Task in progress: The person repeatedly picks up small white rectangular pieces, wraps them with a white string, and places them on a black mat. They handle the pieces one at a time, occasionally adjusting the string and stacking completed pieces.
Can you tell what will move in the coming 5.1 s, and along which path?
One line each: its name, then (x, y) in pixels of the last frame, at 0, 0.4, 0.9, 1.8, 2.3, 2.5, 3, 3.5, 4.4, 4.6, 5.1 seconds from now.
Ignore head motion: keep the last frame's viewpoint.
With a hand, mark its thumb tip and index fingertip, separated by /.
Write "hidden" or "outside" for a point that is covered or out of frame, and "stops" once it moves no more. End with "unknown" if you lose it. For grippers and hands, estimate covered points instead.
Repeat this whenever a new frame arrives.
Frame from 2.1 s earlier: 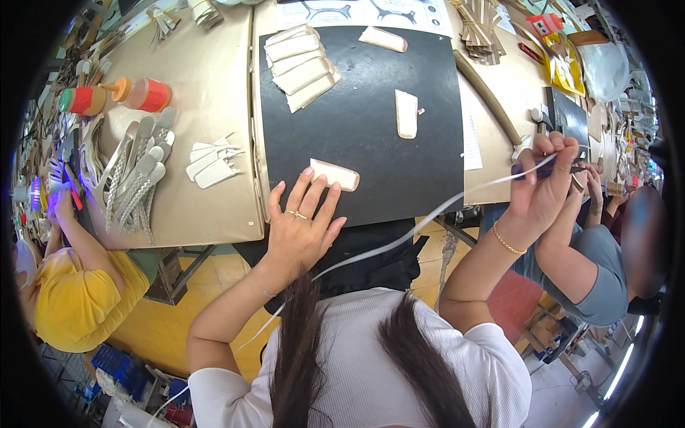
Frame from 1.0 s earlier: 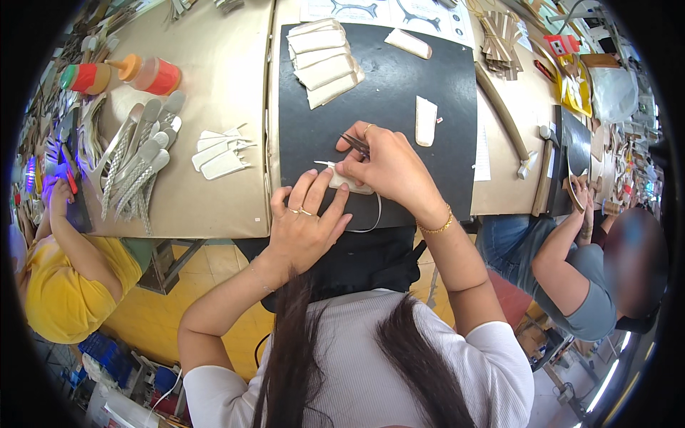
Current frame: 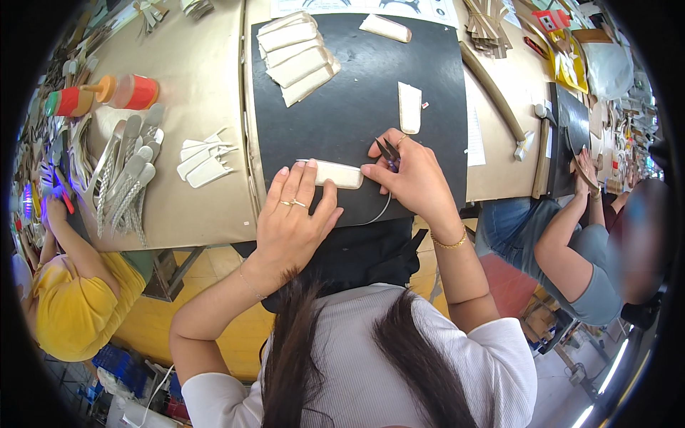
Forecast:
small white rectangular piece: (336, 174) (336, 174) (344, 179) (351, 183) (353, 184) (353, 184) (337, 185) (343, 184) (342, 182) (341, 182) (329, 177)
white string: (383, 210) (381, 210) (380, 220) (355, 227) (366, 224) (355, 227) (328, 239) (325, 231) (326, 237) (326, 236) (317, 239)
purple-handled thread snips: (391, 156) (385, 159) (386, 192) hidden hidden hidden (353, 199) (353, 201) (354, 204) (353, 204) (336, 200)
left hand: (334, 210)/(328, 182) (335, 207)/(338, 176) (342, 193)/(350, 167) (341, 191)/(353, 170) (334, 194)/(349, 169) (334, 194)/(351, 169) (320, 186)/(331, 162) (325, 189)/(331, 165) (331, 188)/(331, 163) (331, 187)/(331, 164) (320, 187)/(326, 159)
right hand: (362, 168)/(375, 158) (362, 169)/(377, 163) (378, 189)/(372, 171) (386, 202)/(368, 169) (382, 208)/(369, 172) (381, 208)/(369, 169) (365, 184)/(343, 153) (355, 179)/(354, 161) (362, 193)/(347, 163) (358, 194)/(346, 163) (347, 192)/(338, 161)

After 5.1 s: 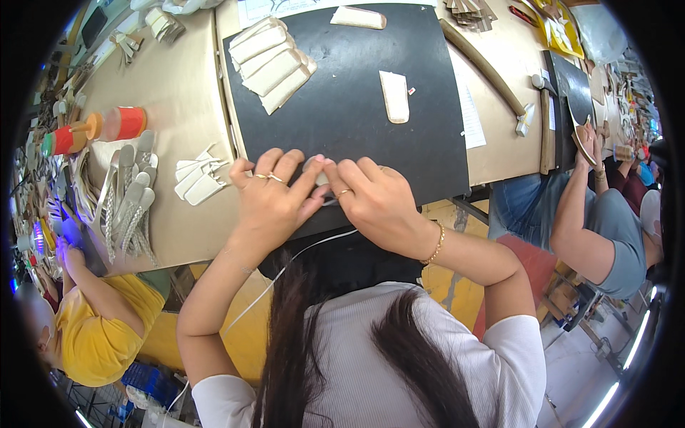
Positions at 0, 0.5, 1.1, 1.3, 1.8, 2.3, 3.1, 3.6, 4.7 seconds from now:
small white rectangular piece: (323, 178) (324, 175) (322, 173) (322, 175) (324, 174) (324, 173) (318, 176) (304, 188) (213, 152)
white string: (319, 242) (323, 243) (324, 242) (324, 242) (321, 241) (319, 244) (328, 238) (314, 239) (306, 238)
purple-handled thread snips: (333, 200) (360, 210) (356, 211) (356, 212) (361, 211) (355, 216) (378, 186) (374, 194) (378, 172)
left hand: (316, 188)/(318, 161) (311, 183)/(308, 157) (318, 182)/(305, 151) (319, 183)/(312, 153) (318, 182)/(313, 154) (318, 181)/(311, 154) (319, 179)/(305, 152) (305, 190)/(298, 173) (209, 150)/(204, 139)
right hand: (344, 191)/(330, 160) (365, 199)/(350, 176) (365, 202)/(346, 177) (368, 204)/(347, 178) (369, 198)/(355, 173) (366, 205)/(348, 176) (366, 201)/(371, 162) (357, 204)/(367, 182) (350, 181)/(365, 162)

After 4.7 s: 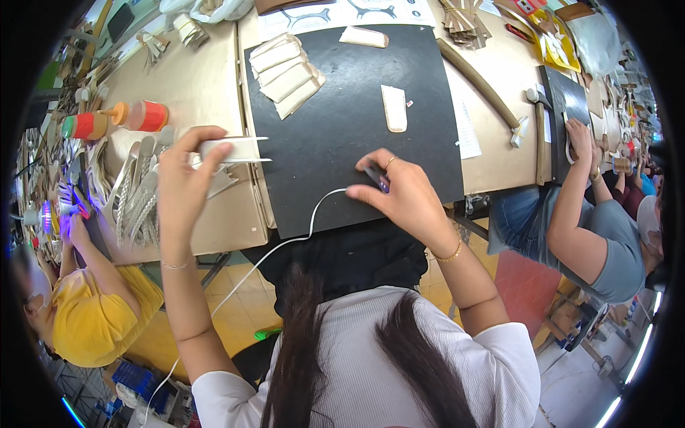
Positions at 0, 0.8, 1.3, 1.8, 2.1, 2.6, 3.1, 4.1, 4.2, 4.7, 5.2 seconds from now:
small white rectangular piece: (229, 150) (219, 170) (214, 182) stops
small white rectangular piece: (395, 109) (395, 109) (375, 126) (344, 174) (346, 176) (345, 176) (347, 175) (346, 172) (346, 167) stops
white string: (308, 236) (325, 265) (369, 231) (367, 204) (360, 203) (360, 204) (360, 226) (302, 258) (297, 258) (290, 266) (377, 183)
purple-handled thread snips: (378, 178) (436, 186) (453, 176) (372, 159) (354, 149) (352, 152) (404, 172) (349, 291) (329, 295) (308, 306) (346, 242)
left hand: (226, 148)/(221, 138) (254, 150)/(243, 131) (374, 159)/(385, 137) (345, 216)/(349, 183) (343, 215)/(342, 183) (343, 211)/(343, 184) (332, 209)/(341, 183) (341, 221)/(330, 219) (343, 217)/(331, 215) stops
right hand: (352, 185)/(366, 168) (414, 199)/(428, 201) (433, 160)/(426, 149) (351, 168)/(345, 155) (340, 161)/(340, 137) (338, 163)/(341, 142) (372, 180)/(374, 170) (319, 291)/(311, 278) (303, 291)/(291, 280) (279, 296)/(270, 289) (364, 271)/(369, 263)

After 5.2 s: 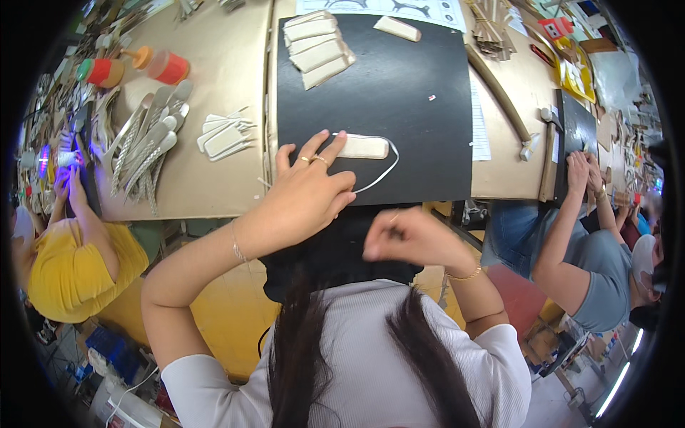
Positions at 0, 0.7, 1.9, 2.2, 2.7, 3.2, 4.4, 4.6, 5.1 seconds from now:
white string: (389, 169) (391, 181) (410, 188) (409, 190) (405, 191) (399, 198) (376, 131) (370, 131) (356, 113)
purple-handled thread snips: (350, 223) (413, 140) (404, 139) (404, 142) (398, 142) (403, 174) (393, 143) (386, 138) (369, 114)
left hand: (348, 199)/(336, 191) (359, 193)/(364, 160) (361, 195)/(366, 160) (360, 196)/(365, 161) (357, 182)/(367, 154) (358, 170)/(377, 146) (350, 166)/(341, 135) (351, 165)/(342, 136) (352, 166)/(347, 137)
right hand: (364, 256)/(369, 249) (389, 144)/(399, 139) (387, 142)/(393, 141) (387, 143)/(395, 144) (385, 144)/(395, 142) (401, 171)/(394, 152) (379, 139)/(376, 117) (369, 136)/(372, 118) (364, 115)/(365, 102)

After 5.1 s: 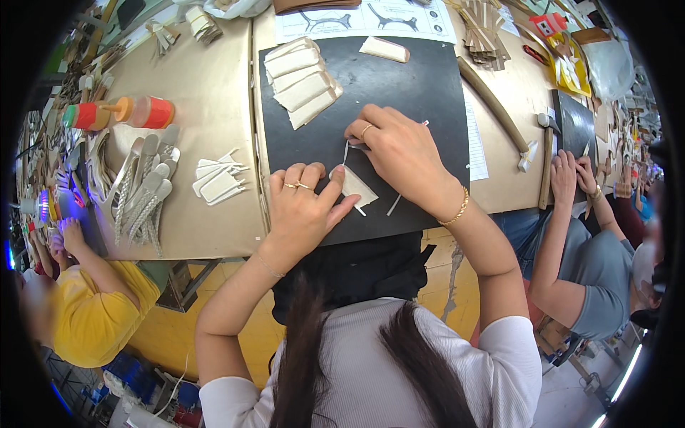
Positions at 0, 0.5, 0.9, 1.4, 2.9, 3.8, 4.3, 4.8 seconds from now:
small white rectangular piece: (356, 186) (357, 186) (356, 187) (357, 187) (349, 185) (343, 195) (328, 190) (331, 195)
white string: (348, 144) (362, 175) (359, 165) (370, 212) (371, 202) (381, 200) (385, 154) (432, 148)
purple-handled thread snips: (362, 146) (383, 194) (375, 174) hidden (389, 215) (402, 214) (437, 182) (364, 188)
left hand: (349, 197)/(341, 170) (342, 189)/(342, 169) (342, 188)/(342, 169) (342, 187)/(341, 170) (336, 193)/(336, 170) (349, 198)/(345, 178) (340, 195)/(331, 177) (328, 221)/(327, 204)
right hand: (357, 146)/(356, 133) (380, 192)/(366, 172) (355, 175)/(362, 160) (379, 190)/(364, 177) (400, 207)/(379, 192) (398, 219)/(390, 199) (422, 174)/(425, 154) (363, 185)/(353, 176)

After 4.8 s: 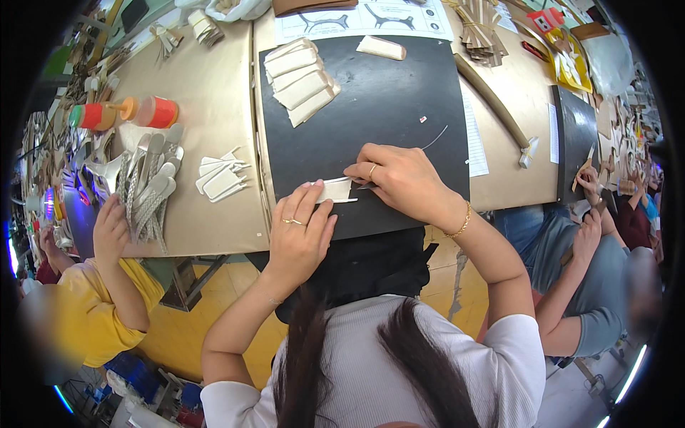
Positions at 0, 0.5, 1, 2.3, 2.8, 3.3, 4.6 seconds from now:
small white rectangular piece: (331, 192) (333, 192) (329, 194) (242, 196) (231, 195) (222, 193) (222, 193)
small white rectangular piece: (381, 48) (381, 48) (381, 48) (381, 48) (381, 48) (370, 133) (352, 190)
white string: (430, 144) (411, 152) (392, 158) (368, 141) (345, 147) (447, 163) (403, 207)
purple-handled thread snips: (364, 185) (373, 201) (392, 193) (413, 176) (369, 141) (459, 151) (373, 171)
left hand: (329, 218)/(327, 201) (332, 218)/(329, 203) (331, 199)/(322, 179) (247, 198)/(236, 188) (279, 123)/(272, 93) (386, 185)/(380, 146) (370, 233)/(365, 197)
right hand: (363, 182)/(353, 173) (370, 192)/(364, 182) (382, 199)/(383, 168) (383, 181)/(388, 161) (360, 146)/(371, 137) (437, 128)/(426, 136) (356, 177)/(364, 185)

